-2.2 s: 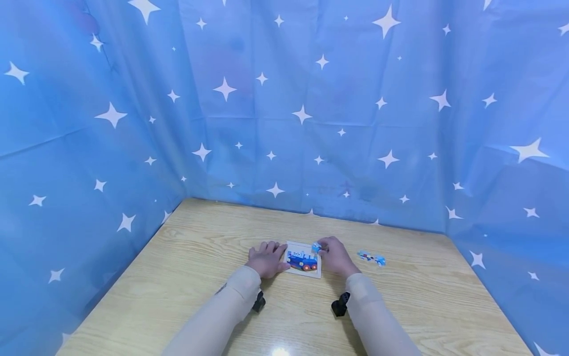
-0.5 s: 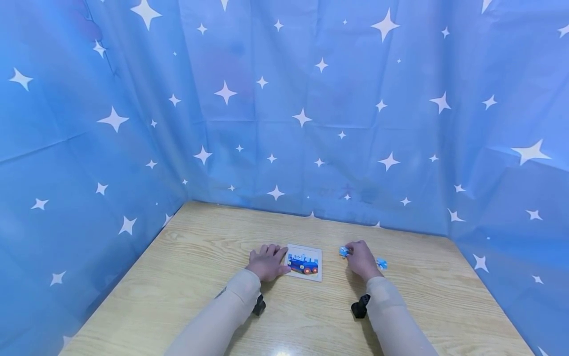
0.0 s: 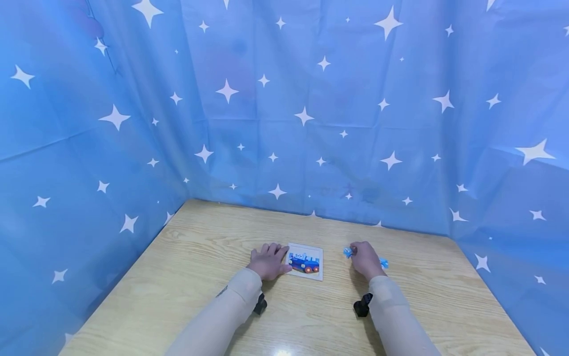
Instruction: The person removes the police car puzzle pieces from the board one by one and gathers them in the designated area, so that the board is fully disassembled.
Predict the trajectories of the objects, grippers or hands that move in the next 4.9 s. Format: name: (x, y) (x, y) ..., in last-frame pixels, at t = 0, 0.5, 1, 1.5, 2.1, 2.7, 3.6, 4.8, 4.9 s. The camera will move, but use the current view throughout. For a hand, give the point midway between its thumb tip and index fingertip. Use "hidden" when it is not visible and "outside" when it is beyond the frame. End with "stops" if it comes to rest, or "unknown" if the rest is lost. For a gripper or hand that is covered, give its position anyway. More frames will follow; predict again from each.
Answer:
right hand: (360, 250) (337, 254) (323, 265) (324, 266) (325, 266) (325, 265) (323, 261) stops

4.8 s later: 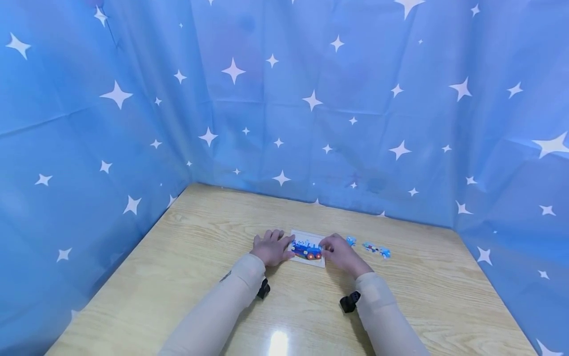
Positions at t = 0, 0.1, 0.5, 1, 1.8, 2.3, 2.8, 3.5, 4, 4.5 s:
blue puzzle piece with car rear: (317, 249) (316, 250) (316, 249) (316, 249) (315, 248) (315, 248) (315, 248) (324, 244) (338, 250) (350, 254)
right hand: (327, 249) (327, 249) (327, 250) (326, 250) (324, 249) (325, 249) (323, 248) (333, 246) (348, 252) (359, 256)

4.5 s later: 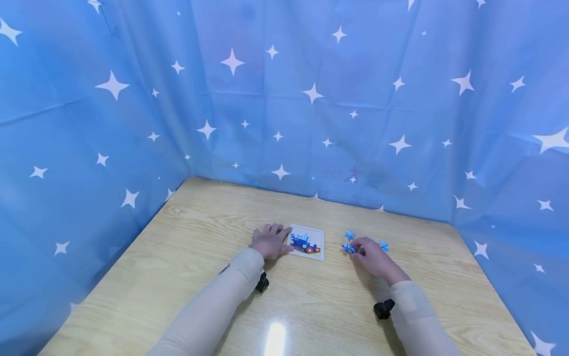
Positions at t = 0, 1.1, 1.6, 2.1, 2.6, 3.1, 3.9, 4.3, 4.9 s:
blue puzzle piece with car rear: (349, 248) (374, 257) (383, 259) stops
right hand: (358, 251) (384, 262) (394, 262) (394, 264) (389, 254) (344, 238) (316, 241) stops

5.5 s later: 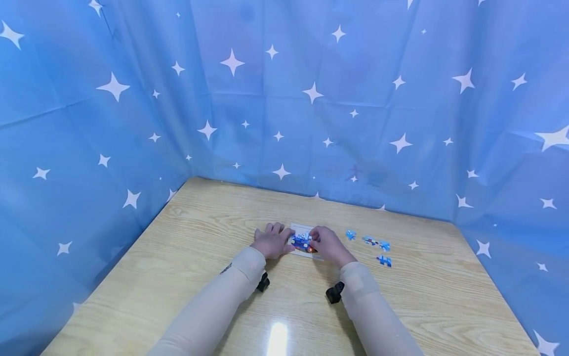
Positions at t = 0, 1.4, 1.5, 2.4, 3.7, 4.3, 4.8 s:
blue puzzle piece with car door: (306, 240) (306, 240) (306, 240) (305, 238) (306, 236) (310, 236) (318, 234)
right hand: (316, 240) (316, 239) (316, 239) (313, 238) (313, 236) (321, 237) (331, 239)

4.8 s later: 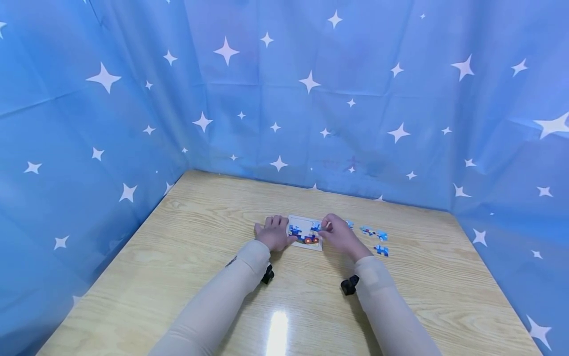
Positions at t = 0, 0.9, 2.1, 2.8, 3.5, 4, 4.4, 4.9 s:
blue puzzle piece with car door: (316, 226) (328, 231) (350, 235) (360, 240) (364, 242) stops
right hand: (328, 231) (342, 235) (365, 241) (374, 246) (378, 249) (375, 245) (357, 237) (329, 232)

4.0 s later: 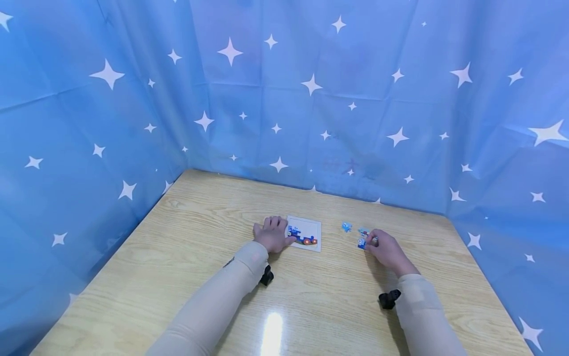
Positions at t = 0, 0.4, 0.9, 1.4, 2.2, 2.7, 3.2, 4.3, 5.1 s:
blue puzzle piece with car front: (293, 231) (293, 231) (293, 231) (293, 231) (293, 231) (294, 230) (294, 229) (305, 228) (316, 231)
right hand: (373, 246) (356, 238) (328, 233) (311, 231) (303, 231) (303, 230) (303, 230) (313, 230) (324, 232)

